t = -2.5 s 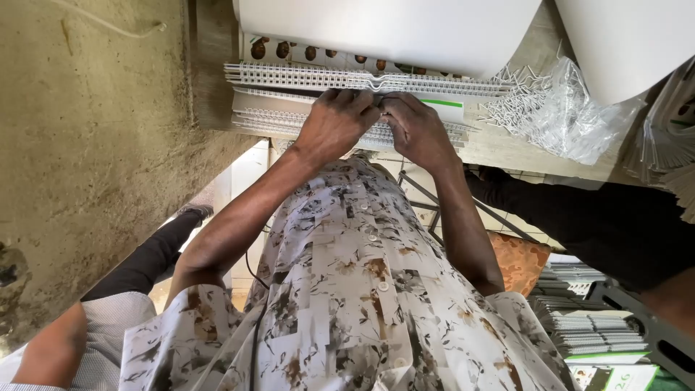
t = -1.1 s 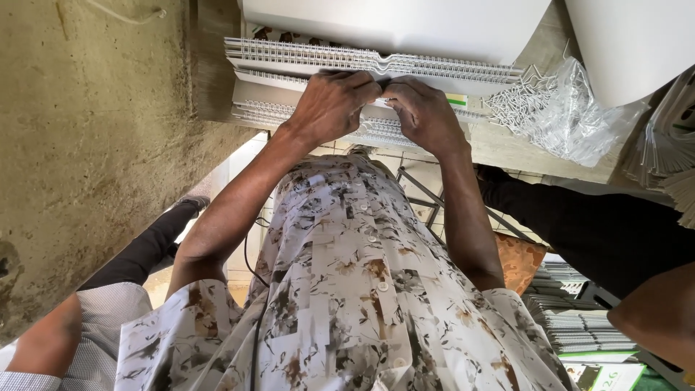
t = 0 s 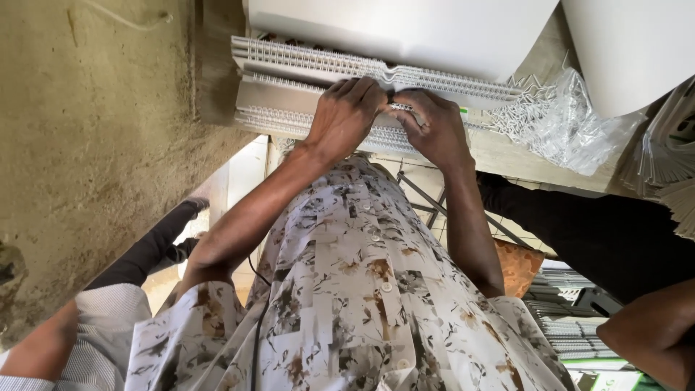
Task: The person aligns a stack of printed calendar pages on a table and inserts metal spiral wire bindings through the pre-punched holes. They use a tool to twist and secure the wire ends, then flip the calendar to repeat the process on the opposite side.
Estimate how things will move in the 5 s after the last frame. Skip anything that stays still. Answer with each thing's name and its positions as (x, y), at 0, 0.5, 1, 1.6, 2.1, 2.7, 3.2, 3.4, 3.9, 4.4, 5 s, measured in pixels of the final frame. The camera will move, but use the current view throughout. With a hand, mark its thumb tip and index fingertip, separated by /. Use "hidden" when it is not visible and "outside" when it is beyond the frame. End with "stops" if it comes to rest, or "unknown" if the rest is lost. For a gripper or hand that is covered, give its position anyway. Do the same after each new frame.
wire-bound calendar: (353, 98) (352, 105) (354, 107) (352, 110) (354, 109) (357, 100) (370, 50) (375, 50) (375, 54) (367, 90) hidden
white wire hanger hook: (389, 105) (394, 111) (386, 116) (380, 113) (379, 113) (384, 101) (399, 26) (399, 26) (399, 26) hidden hidden
white wire hanger hook: hidden hidden hidden hidden hidden hidden hidden hidden hidden (388, 133) (381, 110)
left hand: (378, 100)/(374, 105) (394, 110)/(380, 110) (372, 115)/(382, 116) (350, 112)/(359, 110) (344, 107)/(361, 109) (365, 119)/(372, 122) (392, 68)/(401, 55) (387, 71)/(395, 63) (389, 75)/(397, 70) (348, 131)/(355, 123) (337, 107)/(342, 105)
right hand: (390, 109)/(391, 101) (391, 115)/(389, 107) (391, 121)/(392, 113) (391, 121)/(392, 114) (398, 119)/(397, 115) (407, 106)/(402, 101) (471, 123)/(469, 111) (474, 119)/(473, 117) (485, 116)/(489, 127) (407, 138)/(403, 136) (401, 110)/(401, 112)

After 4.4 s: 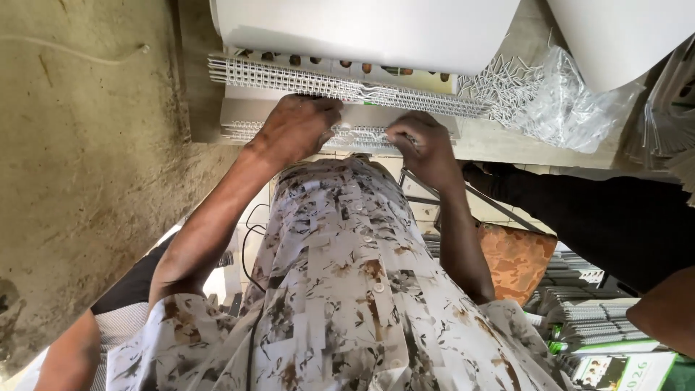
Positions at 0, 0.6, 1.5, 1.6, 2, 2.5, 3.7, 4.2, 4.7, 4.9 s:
white wire hanger hook: (371, 134) (362, 111) (358, 119) (354, 118) (343, 114) (346, 114) (345, 121) (337, 120) (359, 118) (358, 116)
left hand: (332, 136)/(338, 127) (321, 113)/(325, 111) (320, 125)/(322, 127) (321, 123)/(321, 126) (310, 114)/(314, 120) (332, 117)/(339, 113) (314, 120)/(315, 127) (317, 119)/(318, 128) (342, 118)/(347, 124) (340, 118)/(346, 116)
right hand: (391, 137)/(386, 135) (383, 109)/(383, 111) (374, 122)/(374, 125) (367, 121)/(367, 125) (356, 115)/(353, 119) (355, 122)/(358, 112) (364, 121)/(359, 118) (353, 124)/(350, 124) (364, 117)/(364, 114) (366, 115)/(363, 113)

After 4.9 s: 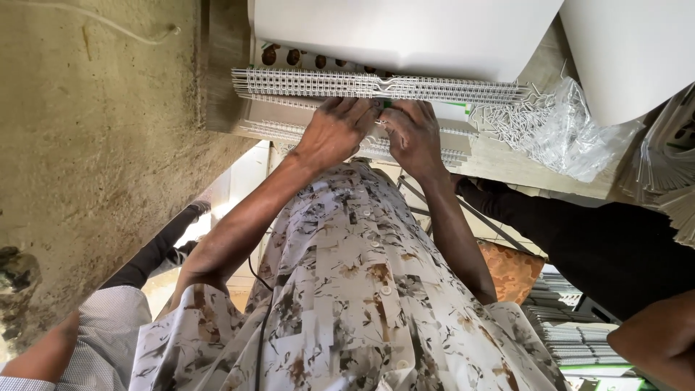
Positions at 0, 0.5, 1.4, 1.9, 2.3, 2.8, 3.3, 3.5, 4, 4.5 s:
wire-bound calendar: (354, 112) (355, 114) (354, 117) (351, 112) (353, 108) (378, 81) (379, 68) (379, 64) (382, 69) (377, 90)
white wire hanger hook: (378, 122) hidden hidden (377, 125) (393, 120) (394, 92) (395, 61) (395, 61) (395, 61) hidden
left hand: (360, 122)/(366, 120) (357, 124)/(363, 126) (363, 121)/(370, 124) (367, 122)/(364, 115) (394, 127)/(384, 113) (363, 102)/(383, 98) (382, 76)/(384, 77) (380, 81)/(386, 72) (362, 136)/(378, 112) (355, 120)/(354, 118)
right hand: (385, 122)/(383, 119) (384, 126)/(380, 126) (381, 128)/(385, 128) (380, 124)/(384, 125) (387, 118)/(397, 117) (418, 90)/(422, 91) (480, 123)/(483, 134) (511, 135)/(506, 131) (427, 133)/(418, 136) (418, 123)/(417, 125)

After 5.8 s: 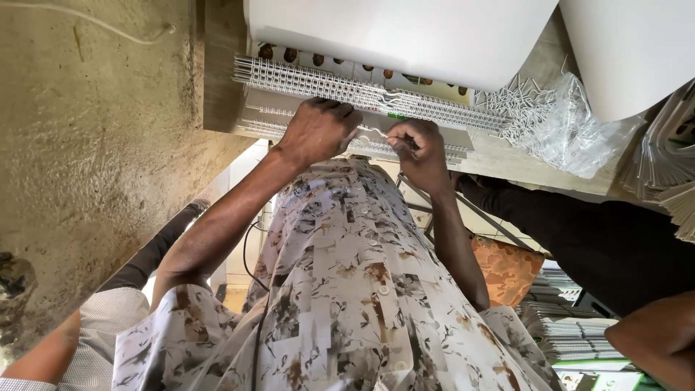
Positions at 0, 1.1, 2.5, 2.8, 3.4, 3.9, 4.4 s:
wire-bound calendar: (358, 122) (353, 116) (352, 114) (355, 112) (356, 115) (355, 112) (373, 56)
white wire hanger hook: (375, 130) (380, 125) (384, 124) (386, 120) (387, 124) (393, 116) (403, 43)
left hand: (355, 124)/(342, 128) (358, 123)/(375, 125) (369, 116)/(370, 125) (370, 112)/(367, 120) (365, 119)/(368, 123) (392, 131)/(389, 132) (374, 65)/(380, 62)
right hand: (389, 138)/(386, 140) (388, 128)/(386, 125) (385, 125)/(391, 120) (390, 123)/(392, 118) (389, 128)/(392, 122) (393, 113)/(392, 110) (521, 84)/(524, 65)

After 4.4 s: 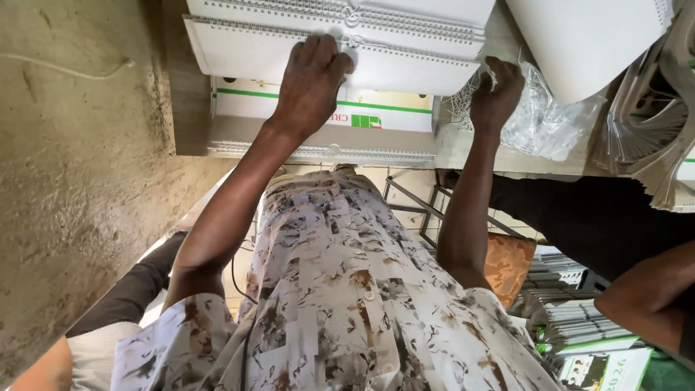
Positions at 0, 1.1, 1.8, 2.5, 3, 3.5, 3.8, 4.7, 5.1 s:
wire-bound calendar: (335, 63) (333, 61) (332, 71) (333, 98) hidden hidden hidden hidden hidden
white wire hanger hook: hidden hidden (382, 134) (354, 134) (349, 138) (349, 138) (346, 139) (337, 137) (335, 134)
left hand: (337, 72)/(342, 69) (344, 86)/(345, 72) (328, 145)/(335, 122) (315, 126)/(313, 132) (321, 130)/(313, 137) (323, 135)/(313, 139) (321, 134)/(313, 140) (306, 127)/(308, 134) (305, 126)/(307, 135)
right hand: (486, 76)/(486, 57) (519, 71)/(507, 63) (405, 136)/(400, 131) (379, 133)/(372, 133) (378, 136)/(370, 136) (373, 141)/(367, 140) (367, 143)/(361, 142) (356, 140)/(350, 140) (352, 138)/(346, 140)

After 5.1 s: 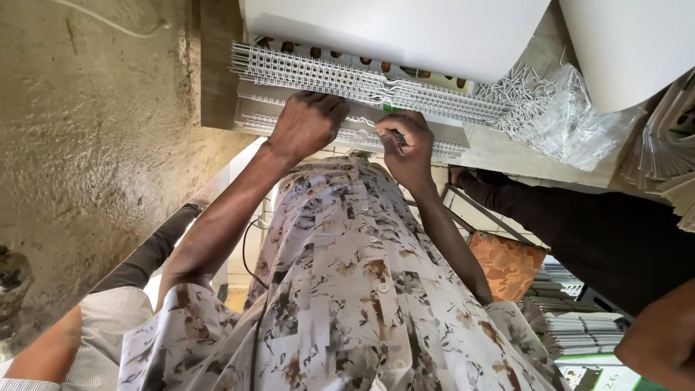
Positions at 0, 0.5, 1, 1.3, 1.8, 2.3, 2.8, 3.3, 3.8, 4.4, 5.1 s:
wire-bound calendar: (352, 114) (351, 110) (352, 105) (351, 106) (350, 110) (349, 116) (350, 114) (348, 114) (348, 113) (370, 45) (370, 43)
white wire hanger hook: (365, 121) (375, 121) (381, 121) (382, 121) (381, 121) (381, 127) (382, 126) (383, 124) (385, 86) (389, 27) (389, 27)
left hand: (334, 109)/(336, 119) (373, 120)/(370, 115) (366, 112)/(369, 121) (365, 115)/(367, 123) (366, 114)/(365, 123) (368, 118)/(368, 126) (364, 119)/(370, 125) (359, 117)/(361, 126) (372, 119)/(377, 121) (382, 77)/(398, 59) (383, 88)/(395, 66)
right hand: (382, 126)/(376, 127) (381, 121)/(383, 121) (381, 117)/(383, 119) (381, 120)/(382, 121) (379, 121)/(380, 119) (380, 126)/(379, 125) (381, 131)/(381, 125) (384, 124)/(388, 121) (386, 122)/(391, 128) (588, 33)/(576, 23) (559, 71)/(549, 70)

